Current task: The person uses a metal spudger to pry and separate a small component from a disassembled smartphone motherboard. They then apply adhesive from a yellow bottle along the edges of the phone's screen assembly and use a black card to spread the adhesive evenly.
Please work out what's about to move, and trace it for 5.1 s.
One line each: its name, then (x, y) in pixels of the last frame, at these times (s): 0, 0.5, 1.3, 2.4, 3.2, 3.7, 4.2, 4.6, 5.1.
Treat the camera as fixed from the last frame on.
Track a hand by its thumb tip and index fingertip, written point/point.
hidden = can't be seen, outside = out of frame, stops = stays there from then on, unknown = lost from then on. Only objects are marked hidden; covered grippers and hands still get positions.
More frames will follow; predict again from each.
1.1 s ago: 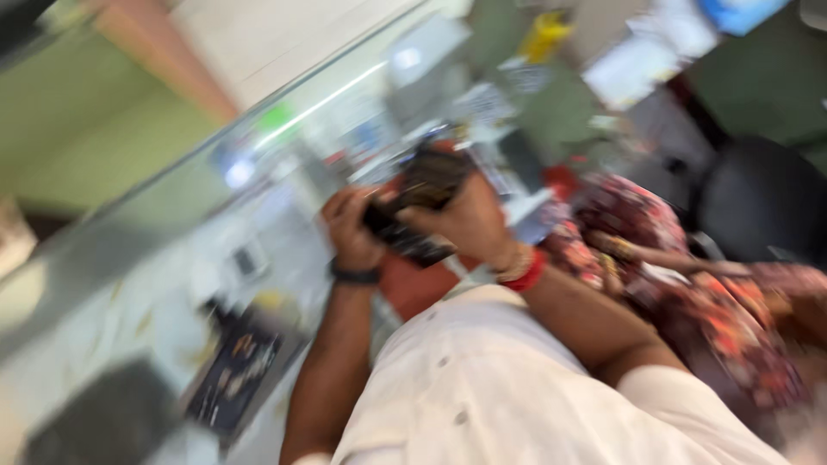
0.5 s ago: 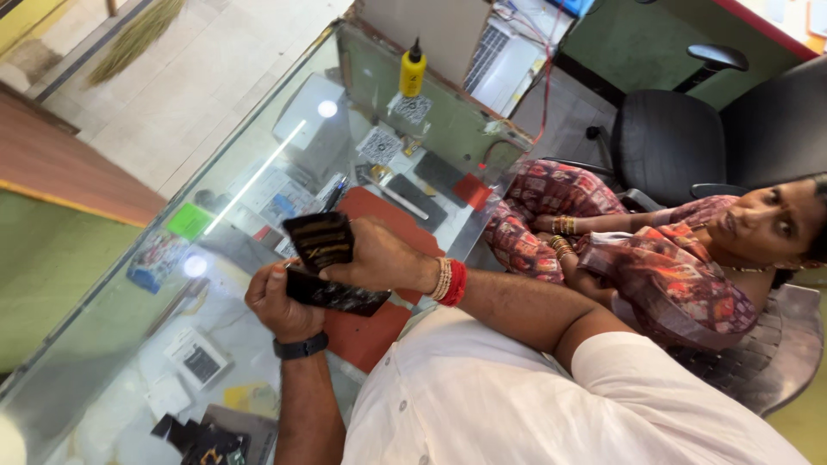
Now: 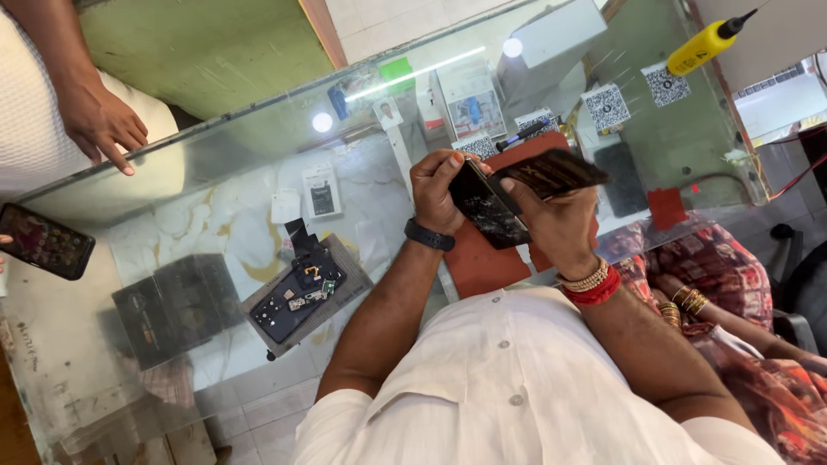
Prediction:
black card with gold lettering: (550, 173) (547, 164) (550, 153) (553, 166) (533, 172) (531, 174) (541, 177) (559, 201) (542, 190)
left hand: (454, 155)/(462, 157) (463, 160)/(470, 163) (473, 152)/(483, 152) (461, 160)/(468, 164) stops
right hand: (506, 184)/(511, 176) (503, 187)/(510, 180) (503, 180)/(515, 174) (505, 192)/(513, 182) (504, 208)/(509, 183) (511, 206)/(509, 188) (518, 209)/(519, 175) (524, 222)/(527, 210) (521, 213)/(528, 208)

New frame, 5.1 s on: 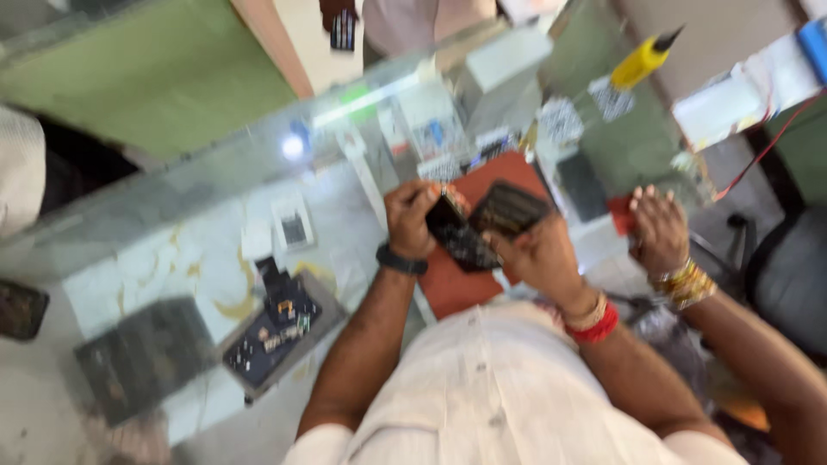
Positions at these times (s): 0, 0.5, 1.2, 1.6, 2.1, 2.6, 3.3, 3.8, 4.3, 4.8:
cracked black phone screen assembly: (460, 234) (459, 228) (460, 233) (459, 234) (465, 235) (466, 237) (468, 232) (474, 235) (475, 242) (484, 245)
black card with gold lettering: (508, 211) (497, 220) (519, 222) (524, 211) (520, 203) (513, 201) (503, 222) (537, 196) (528, 207) (536, 219)
left hand: (431, 189)/(440, 192) (428, 182)/(439, 186) (431, 187)/(438, 191) (432, 188)/(438, 191) (439, 191)/(446, 193) (443, 190)/(451, 192) (449, 188)/(460, 181) (474, 202)/(459, 200) (467, 202)/(458, 201) (474, 215)/(474, 198)
right hand: (489, 235)/(496, 229) (485, 224)/(487, 215) (486, 227)/(489, 220) (475, 226)/(480, 217) (477, 220)/(485, 212) (479, 219)/(483, 213) (486, 226)/(485, 216) (492, 223)/(499, 214) (487, 230)/(492, 222) (494, 233)/(499, 233)

